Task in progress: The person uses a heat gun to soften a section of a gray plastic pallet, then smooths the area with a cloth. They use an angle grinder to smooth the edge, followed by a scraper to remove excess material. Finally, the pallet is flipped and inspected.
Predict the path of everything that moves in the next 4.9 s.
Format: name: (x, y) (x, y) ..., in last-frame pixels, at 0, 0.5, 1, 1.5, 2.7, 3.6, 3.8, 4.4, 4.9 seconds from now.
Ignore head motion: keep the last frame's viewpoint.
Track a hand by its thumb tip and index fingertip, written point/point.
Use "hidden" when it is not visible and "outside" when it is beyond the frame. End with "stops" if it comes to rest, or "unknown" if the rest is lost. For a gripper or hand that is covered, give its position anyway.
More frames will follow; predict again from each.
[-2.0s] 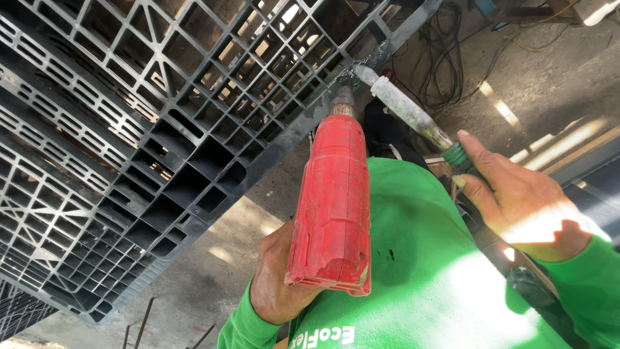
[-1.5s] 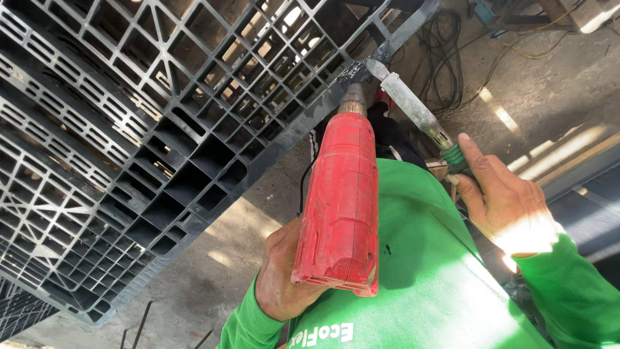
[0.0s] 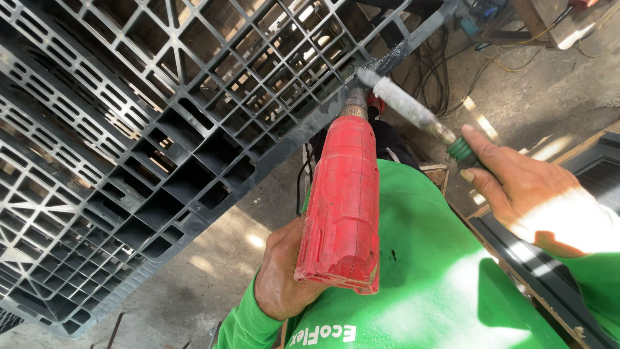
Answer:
red heat gun: (344, 196) (348, 196) (357, 198) (362, 197) (357, 194) (354, 195) stops
green-handled soldering iron: (448, 137) (451, 135) (436, 155) (424, 166) (442, 155) (449, 153) (452, 153) (451, 153) (465, 156)
left hand: (357, 271)/(340, 219) (359, 274)/(344, 222) (364, 275)/(349, 223) (373, 277)/(357, 223) (358, 275)/(348, 212) (353, 272)/(342, 217) (353, 273)/(342, 216) (355, 273)/(342, 219) (349, 267)/(341, 217)
right hand: (471, 178)/(472, 130) (471, 175)/(473, 124) (443, 193)/(452, 149) (427, 197)/(441, 161) (450, 197)/(461, 151) (460, 193)/(469, 148) (458, 191)/(473, 147) (463, 193)/(472, 147) (478, 190)/(489, 149)

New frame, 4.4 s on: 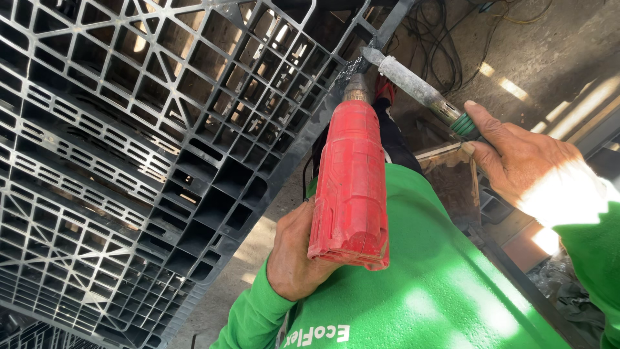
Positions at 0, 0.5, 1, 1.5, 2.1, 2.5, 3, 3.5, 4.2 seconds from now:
red heat gun: (352, 177) (348, 178) (342, 182) (342, 184) (338, 185) (337, 182) (343, 182) stops
green-handled soldering iron: (451, 115) (466, 115) (452, 131) (448, 122) (459, 99) (453, 61) (438, 54) (470, 48) (426, 113)
left hand: (369, 255)/(346, 203) (361, 249)/(343, 201) (356, 258)/(340, 211) (356, 258)/(340, 209) (358, 259)/(341, 212) (365, 252)/(344, 207) (380, 248)/(356, 211) (379, 251)/(354, 212) (380, 254)/(351, 209)
right hand: (473, 154)/(474, 105) (487, 147)/(490, 101) (478, 168)/(475, 117) (466, 160)/(472, 107) (491, 137)/(488, 87) (516, 100)/(498, 46) (527, 67)/(460, 45) (529, 81)/(513, 34) (451, 152)/(444, 111)

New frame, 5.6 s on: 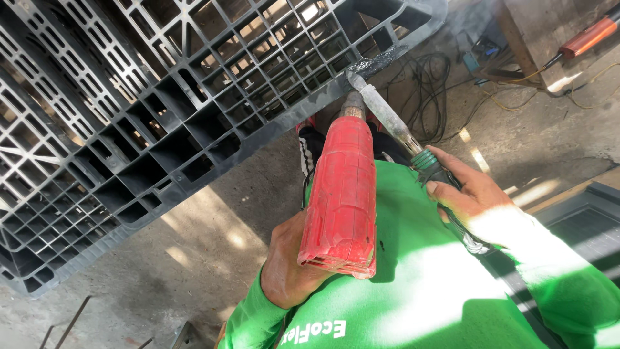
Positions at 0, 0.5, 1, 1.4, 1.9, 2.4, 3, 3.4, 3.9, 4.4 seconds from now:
red heat gun: (342, 190) (346, 191) (349, 195) (351, 196) (361, 199) (352, 195) (402, 104) outside outside outside
green-handled soldering iron: (417, 150) (429, 159) (422, 161) (420, 153) (427, 141) (410, 149) outside outside outside outside
left hand: (359, 264)/(346, 221) (363, 265)/(355, 222) (369, 273)/(358, 224) (374, 268)/(358, 218) (387, 264)/(370, 225) (384, 257)/(379, 238) (426, 181)/(419, 159) (502, 49)/outside outside outside
right hand: (428, 190)/(429, 150) (438, 196)/(441, 157) (431, 198)/(436, 156) (432, 188)/(432, 151) (445, 179)/(435, 145) (437, 183)/(420, 149) outside outside outside outside

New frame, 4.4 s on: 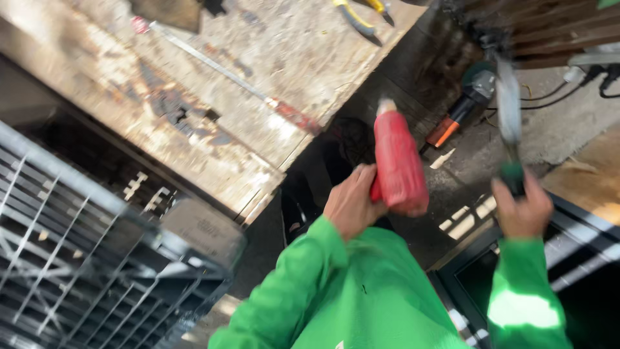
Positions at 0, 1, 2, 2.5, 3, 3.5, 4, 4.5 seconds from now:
red heat gun: (397, 160) (436, 80) (308, 302) stops
green-handled soldering iron: (511, 155) (407, 113) (152, 50) (169, 55) (230, 109) (230, 109) hidden hidden
green cloth: hidden hidden hidden hidden hidden outside (275, 338) outside
left hand: (389, 201)/(379, 170) (402, 122)/(397, 99) outside outside (28, 227)/(1, 208) outside (274, 339)/(251, 332) outside
right hand: (497, 184)/(510, 171) (409, 151)/(411, 121) (210, 106)/(186, 26) (220, 100)/(205, 37) (270, 125)/(264, 102) (253, 289)/(236, 284) (242, 257)/(221, 266) (243, 245)/(222, 254)

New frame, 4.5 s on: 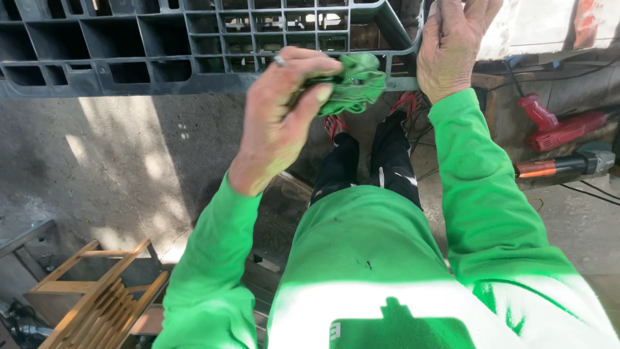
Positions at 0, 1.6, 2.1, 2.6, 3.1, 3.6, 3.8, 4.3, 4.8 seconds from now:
green cloth: (353, 83) (344, 59) (362, 60) (339, 67) (375, 48) (354, 43) (311, 93) (341, 85) (337, 84)
left hand: (333, 94)/(339, 77) (370, 98)/(393, 73) (391, 93)/(404, 63) (319, 90)/(343, 71) (371, 90)/(391, 66) (345, 85)/(363, 64) (301, 106)/(297, 87) (339, 87)/(338, 77) (342, 78)/(332, 69)
right hand: (443, 19)/outside (444, 11)/(443, 20) unknown

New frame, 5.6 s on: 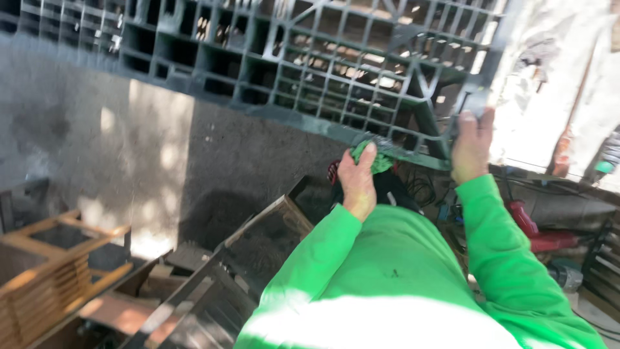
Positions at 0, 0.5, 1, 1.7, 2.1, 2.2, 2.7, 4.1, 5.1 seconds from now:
green cloth: (373, 157) (356, 163) (360, 161) (353, 140) (301, 117) (302, 117) (395, 141) hidden hidden
orange and black angle grinder: (564, 276) (564, 276) (564, 276) (564, 276) (564, 276) (564, 276) (564, 276) (564, 276) outside
left hand: (369, 147)/(368, 143) (357, 149)/(359, 147) (365, 154)/(365, 154) (351, 149)/(355, 130) (294, 123)/(299, 110) (296, 119)/(300, 106) (397, 138)/(400, 124) (498, 328)/(517, 290) (422, 287)/(419, 266)
right hand: (465, 117)/(471, 105) (446, 131)/(452, 109) (441, 128)/(449, 115) (398, 93)/(416, 82) (397, 90)/(411, 77) (399, 90)/(412, 77) (393, 117)/(405, 98) (520, 315)/(522, 270) (482, 317)/(477, 324)

